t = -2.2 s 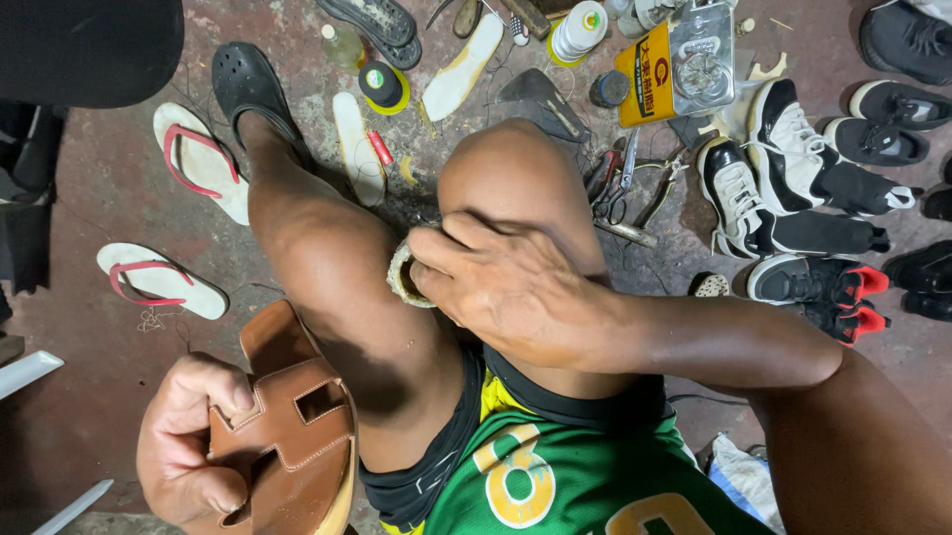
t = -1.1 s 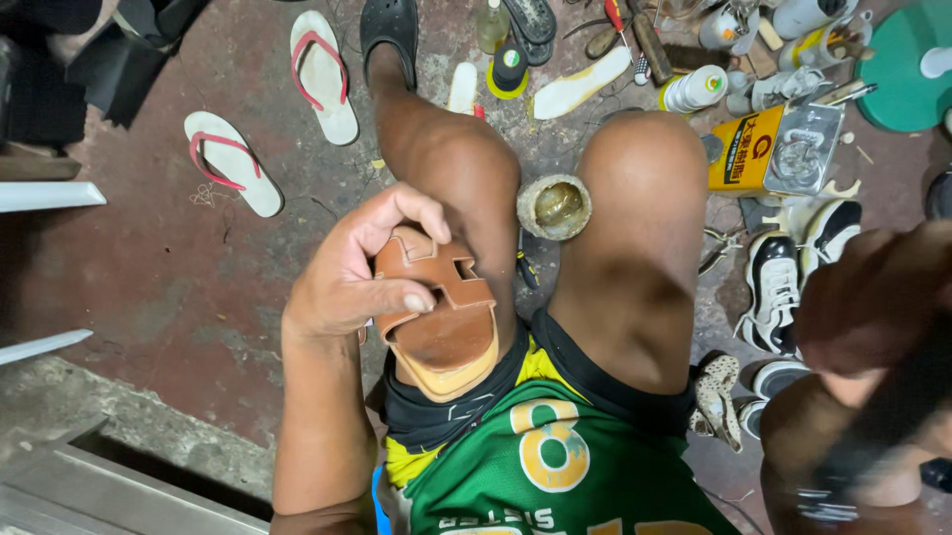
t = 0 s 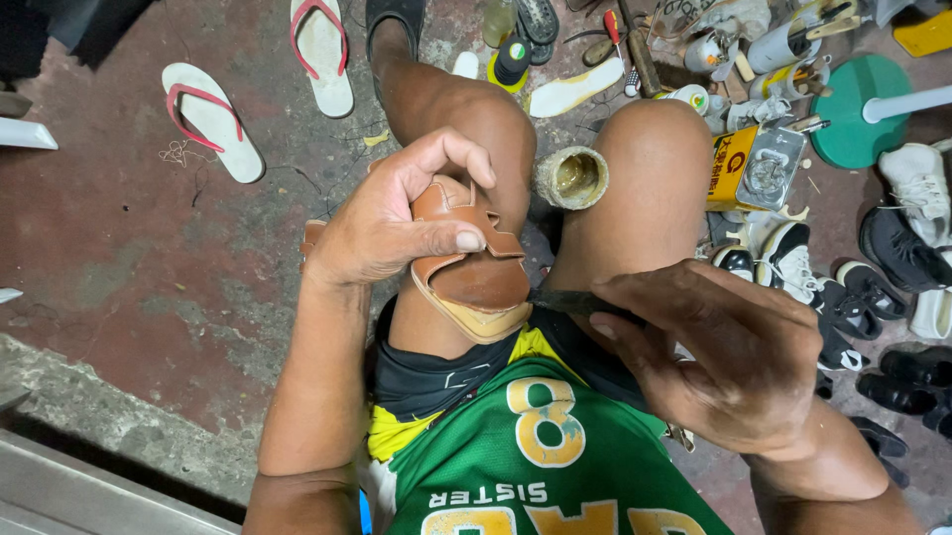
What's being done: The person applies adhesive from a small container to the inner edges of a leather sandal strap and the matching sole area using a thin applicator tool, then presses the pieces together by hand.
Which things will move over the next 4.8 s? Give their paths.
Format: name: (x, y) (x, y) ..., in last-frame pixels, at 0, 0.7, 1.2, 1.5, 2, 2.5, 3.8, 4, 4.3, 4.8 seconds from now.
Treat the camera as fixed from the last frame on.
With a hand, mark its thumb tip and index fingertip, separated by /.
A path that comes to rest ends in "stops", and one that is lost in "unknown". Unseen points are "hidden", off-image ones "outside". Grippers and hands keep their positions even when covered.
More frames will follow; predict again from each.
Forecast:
brown leather sandal: (470, 260) (478, 252) (479, 249) (478, 248) (479, 249) (474, 232) (482, 219) stops
thin dark applicator tool: (583, 303) (601, 306) (615, 309) (636, 340) (539, 306) (613, 316) (734, 229) (721, 297) (590, 298) (543, 282)
left hand: (476, 242)/(482, 182) (492, 237)/(493, 177) (480, 231)/(483, 169) (480, 230)/(483, 170) (488, 233)/(492, 173) (482, 198)/(487, 150) (485, 195)/(485, 138) (486, 190)/(487, 137) (491, 190)/(492, 136) (500, 200)/(497, 145)
right hand: (595, 307)/(613, 283) (585, 337)/(560, 295) (638, 315)/(674, 294) (677, 357)/(698, 348) (588, 352)/(579, 331) (670, 339)/(682, 317) (795, 230)/(801, 187) (770, 298)/(780, 264) (606, 312)/(626, 278) (567, 321)/(573, 287)

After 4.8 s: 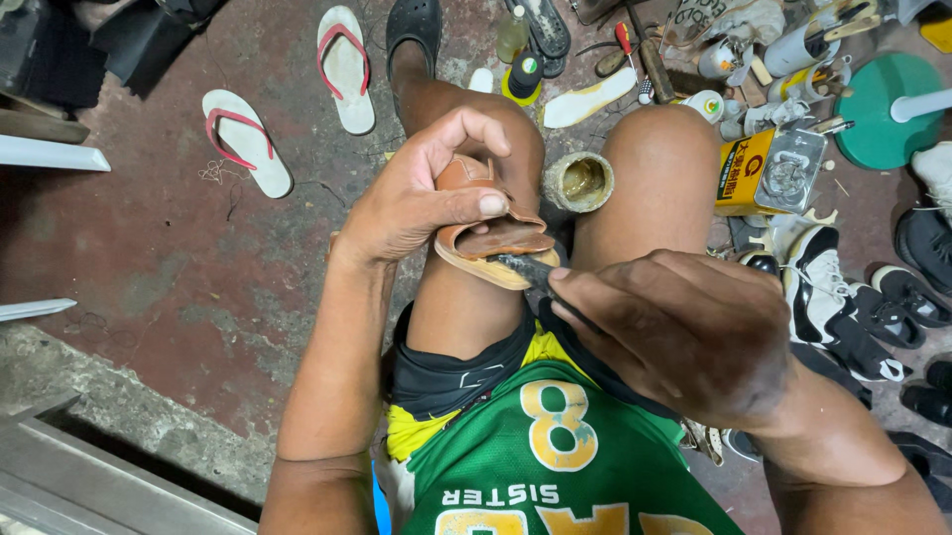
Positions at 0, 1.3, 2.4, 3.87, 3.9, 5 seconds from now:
brown leather sandal: (491, 226) (486, 220) (454, 240) (462, 242) (463, 240) (469, 234)
thin dark applicator tool: (538, 275) (551, 261) hidden hidden hidden (599, 188)
left hand: (500, 203)/(499, 154) (486, 200)/(493, 145) (422, 238)/(434, 194) (418, 249)/(444, 192) (418, 247)/(445, 191) (432, 226)/(443, 187)
right hand: (563, 313)/(565, 277) (581, 298)/(593, 265) (623, 211)/(606, 172) (599, 218)/(599, 207) (599, 217)/(600, 205) (607, 207)/(608, 185)

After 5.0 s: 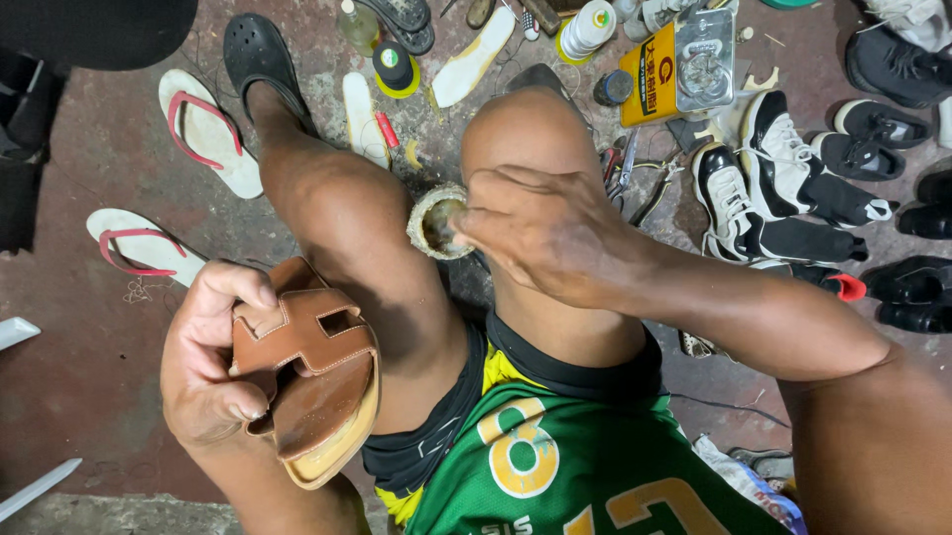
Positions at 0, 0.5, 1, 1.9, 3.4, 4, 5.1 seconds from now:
brown leather sandal: (309, 372) (314, 370) (304, 370) (306, 343) (295, 339) (326, 359) (333, 370)
thin dark applicator tool: (454, 230) (452, 231) (450, 231) (528, 328) (368, 385) (467, 417) (419, 364)
left hand: (244, 409)/(269, 322) (252, 407)/(274, 306) (246, 403)/(269, 295) (241, 349)/(265, 253) (247, 319)/(270, 231) (286, 365)/(295, 271) (308, 384)/(310, 285)
right hand: (472, 246)/(460, 226) (495, 246)/(477, 224) (460, 231)/(473, 219) (569, 301)/(549, 275) (410, 389)/(387, 377) (500, 428)/(502, 402) (465, 382)/(418, 391)

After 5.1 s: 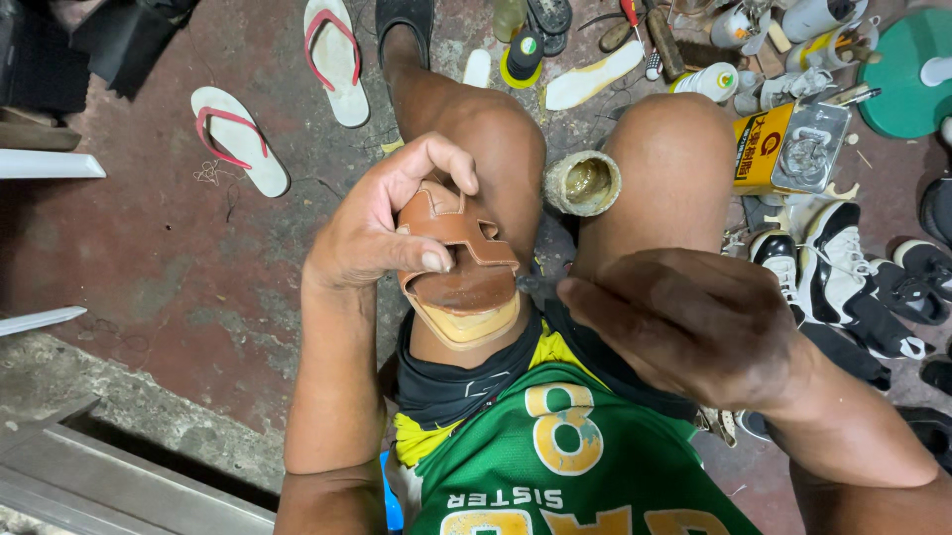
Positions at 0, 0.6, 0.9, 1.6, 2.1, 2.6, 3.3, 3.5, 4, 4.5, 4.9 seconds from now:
brown leather sandal: (458, 265) (467, 253) (474, 250) (482, 254) (479, 252) (483, 260) (474, 246) (467, 251) (468, 253) (440, 256) (431, 246)
thin dark applicator tool: (562, 272) (517, 310) (508, 313) hidden hidden (592, 318) (557, 238) (542, 231) (594, 225) (679, 182) (615, 160)
left hand: (441, 264)/(461, 185) (461, 243)/(475, 176) (478, 231)/(486, 172) (494, 243)/(502, 180) (510, 273)/(514, 193) (492, 259)/(500, 186) (504, 211)/(508, 173) (507, 204)/(513, 166) (471, 221)/(479, 174) (419, 231)/(433, 177) (401, 241)/(416, 203)
right hand: (589, 308)/(568, 288) (578, 339)/(559, 326) (564, 348)/(550, 339) (596, 358)/(539, 313) (632, 375)/(562, 323) (646, 339)/(643, 316) (524, 273)/(537, 248) (511, 275)/(529, 247) (581, 270)/(581, 210) (700, 192)/(701, 154) (636, 227)/(624, 171)

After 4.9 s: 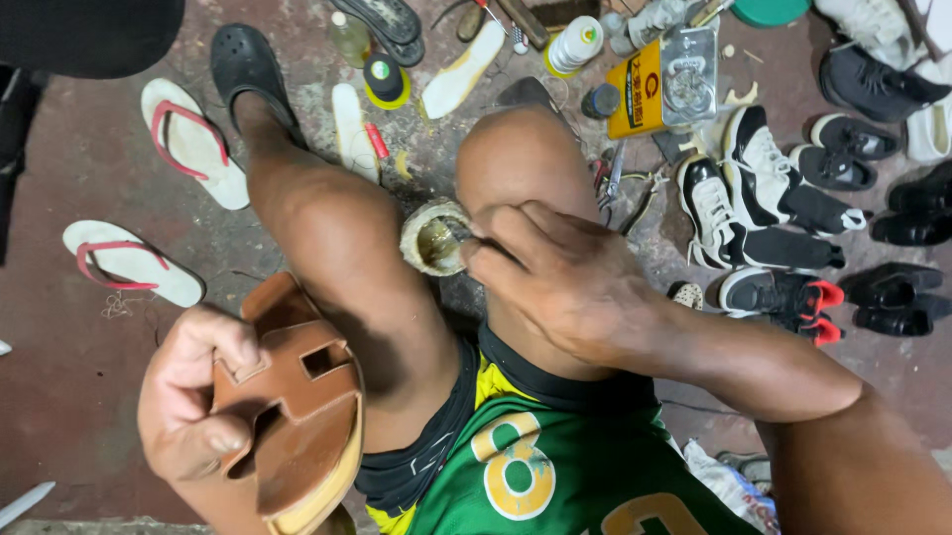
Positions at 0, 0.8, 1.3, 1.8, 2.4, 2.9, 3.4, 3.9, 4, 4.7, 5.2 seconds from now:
brown leather sandal: (293, 409) (298, 396) (296, 405) (296, 405) (313, 386) (304, 378) (301, 390) (301, 385) (303, 387) (298, 403) (292, 419)
thin dark applicator tool: (461, 238) (446, 232) (436, 244) (467, 288) (521, 367) (422, 443) (378, 472) (394, 423) (394, 421) (381, 476) (388, 411)
left hand: (245, 435)/(267, 360) (234, 424)/(255, 356) (223, 420)/(247, 355) (234, 416)/(257, 354) (251, 380)/(265, 304) (255, 361)/(270, 288) (259, 367)/(269, 285) (264, 366)/(273, 284) (262, 368)/(272, 286) (259, 384)/(272, 292) (261, 410)/(281, 303)
right hand: (509, 293)/(470, 252) (499, 297)/(456, 243) (477, 285)/(447, 248) (468, 276)/(449, 262) (573, 335)/(557, 305) (444, 445)/(437, 410) (406, 472)/(402, 463) (428, 426)/(424, 424) (439, 426)/(433, 418) (474, 499)/(435, 496) (463, 436)/(423, 436)

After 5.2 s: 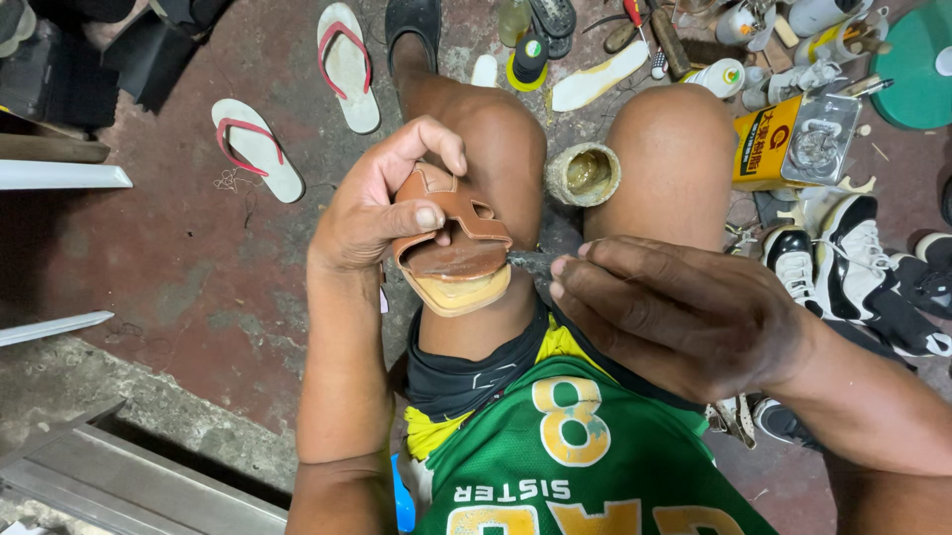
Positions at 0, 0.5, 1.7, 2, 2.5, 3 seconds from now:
brown leather sandal: (452, 241) (460, 247) (472, 268) (472, 266) (475, 262) (326, 186)
thin dark applicator tool: (533, 262) (528, 294) (566, 338) (556, 342) (633, 344) (829, 150)
left hand: (452, 207)/(471, 149) (453, 230)/(466, 176) (505, 299)/(499, 233) (508, 298)/(504, 234) (499, 287)/(495, 230) (235, 163)/(267, 143)
right hand: (587, 308)/(563, 286) (606, 338)/(576, 312) (634, 399)/(603, 362) (606, 367)/(594, 348) (689, 326)/(700, 324) (854, 185)/(852, 177)

